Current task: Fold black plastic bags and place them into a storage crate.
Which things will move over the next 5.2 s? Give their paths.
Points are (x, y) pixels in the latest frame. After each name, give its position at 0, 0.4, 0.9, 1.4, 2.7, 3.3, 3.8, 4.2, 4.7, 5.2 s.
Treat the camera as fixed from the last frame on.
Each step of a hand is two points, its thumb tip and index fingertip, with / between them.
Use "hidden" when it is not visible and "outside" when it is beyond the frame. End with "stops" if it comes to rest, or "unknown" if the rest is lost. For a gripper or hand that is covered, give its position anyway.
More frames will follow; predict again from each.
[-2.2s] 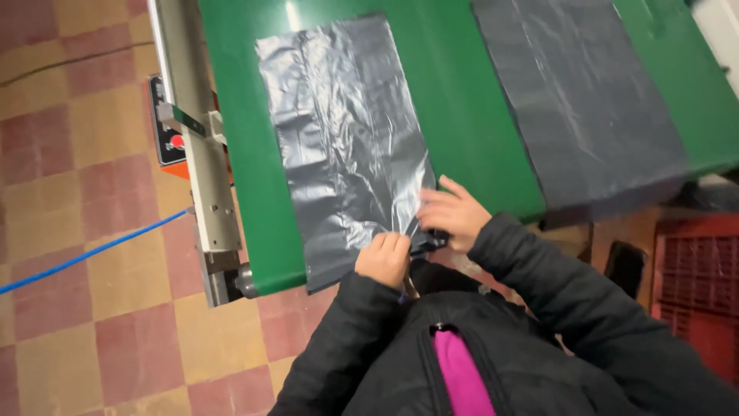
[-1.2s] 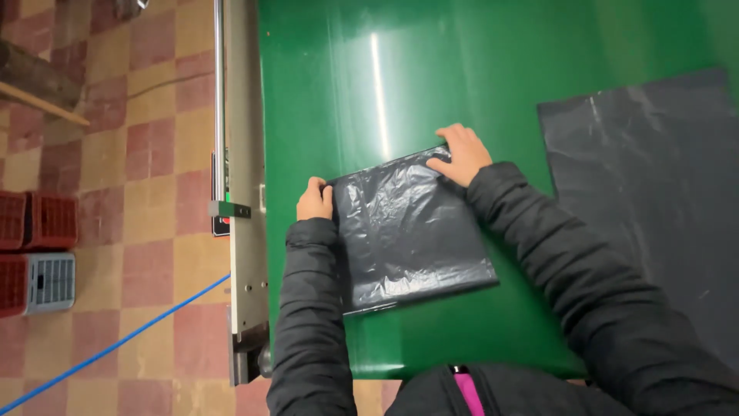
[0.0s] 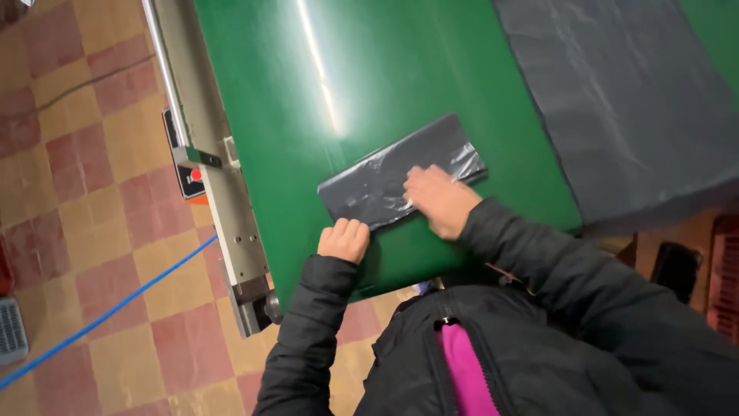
black plastic bag: (401, 173) (408, 185) (422, 174) (419, 178) (419, 178) (419, 178) (419, 178) (419, 178) (436, 178) (427, 167)
black plastic bag: (624, 92) (624, 92) (624, 92) (690, 107) (631, 43) (654, 43) (660, 77) (701, 88) (452, 161) (450, 154)
left hand: (361, 231)/(359, 233) (363, 167)/(384, 183) (534, 218)/(538, 181) (652, 226)/(678, 214) (496, 62)/(530, 57) (567, 137)/(561, 131) (611, 75)/(585, 82) (661, 105)/(631, 103) (423, 150)/(400, 155) (436, 149)/(409, 140)
right hand: (428, 211)/(407, 198) (439, 203)/(431, 201) (567, 260)/(556, 240) (724, 230)/(726, 211) (718, 16)/(713, 3) (614, 119)/(604, 90) (669, 107)/(652, 106) (675, 119)/(682, 110) (468, 169)/(490, 138) (471, 157)/(490, 117)

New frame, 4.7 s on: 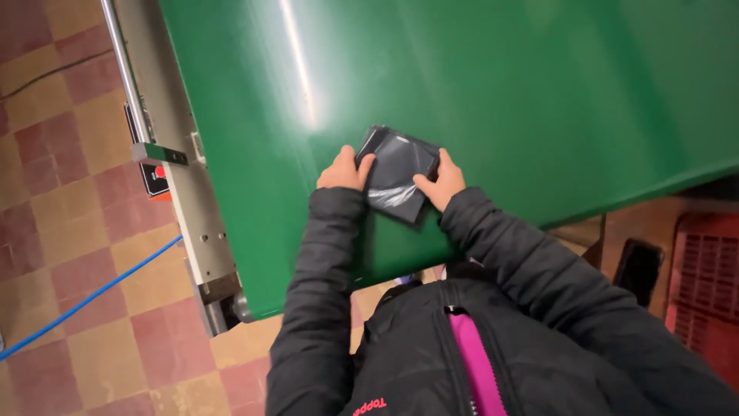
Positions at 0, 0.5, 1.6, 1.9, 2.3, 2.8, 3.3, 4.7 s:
black plastic bag: (398, 170) (397, 163) outside outside hidden hidden hidden hidden
black plastic bag: hidden hidden hidden outside outside outside (361, 183) (393, 207)
left hand: (372, 159)/(350, 164) (386, 158)/(361, 148) (601, 254)/(603, 237) (528, 238)/(516, 245) (452, 281)/(437, 278) (436, 308)/(417, 283) (432, 284)/(427, 263) (309, 169)/(293, 164)
right hand: (415, 178)/(437, 148) (416, 167)/(432, 129) outside unknown

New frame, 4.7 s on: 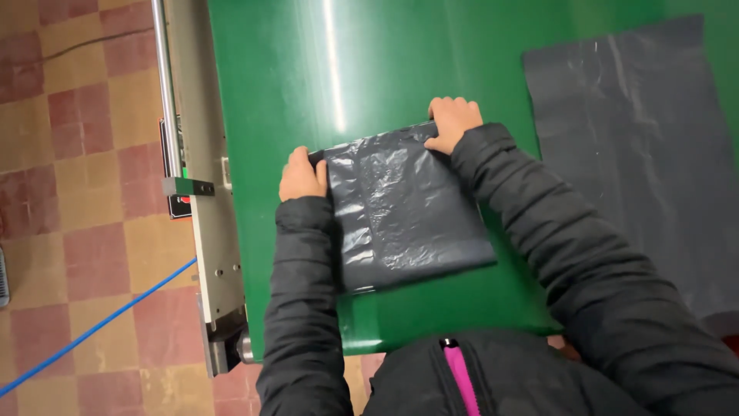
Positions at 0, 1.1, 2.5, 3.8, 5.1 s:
black plastic bag: (404, 208) (414, 204) (434, 222) stops
black plastic bag: (635, 168) (635, 168) (693, 188) (640, 151) (709, 196)
left hand: (325, 159)/(310, 151) (365, 254)/(362, 249) (647, 290)/(671, 279) (516, 124)/(553, 124) (679, 173)/(661, 163)
right hand: (425, 136)/(431, 110) (434, 257)/(415, 231) outside outside (694, 212)/(694, 219)

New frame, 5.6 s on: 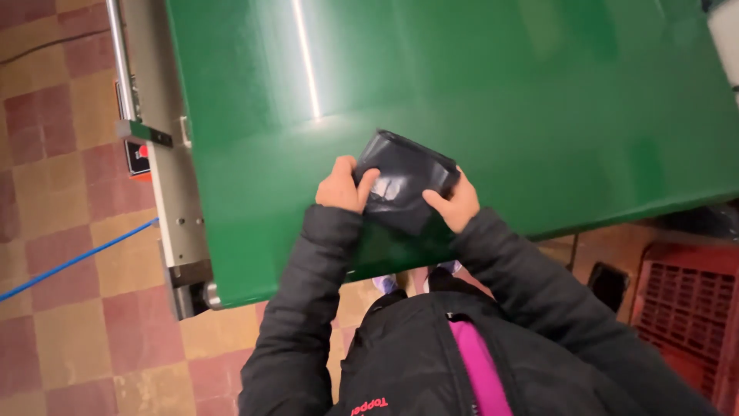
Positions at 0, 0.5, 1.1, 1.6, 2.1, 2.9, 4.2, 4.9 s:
black plastic bag: (404, 208) (393, 177) (625, 281) hidden hidden hidden hidden hidden
black plastic bag: (406, 176) (403, 163) (710, 322) outside outside hidden hidden hidden
black plastic bag: hidden hidden hidden hidden hidden (364, 1) (370, 212) (362, 217)
left hand: (381, 172)/(358, 166) (390, 156)/(368, 140) (611, 291)/(646, 274) (644, 364)/(677, 359) (579, 327)/(597, 314) (432, 295)/(412, 286) (312, 289)/(311, 275) (286, 169)/(265, 159)
right hand: (431, 193)/(438, 169) (417, 174)/(441, 137) (735, 375)/(730, 381) outside outside (498, 255)/(495, 232) (474, 256)/(470, 245) (384, 146)/(388, 127)

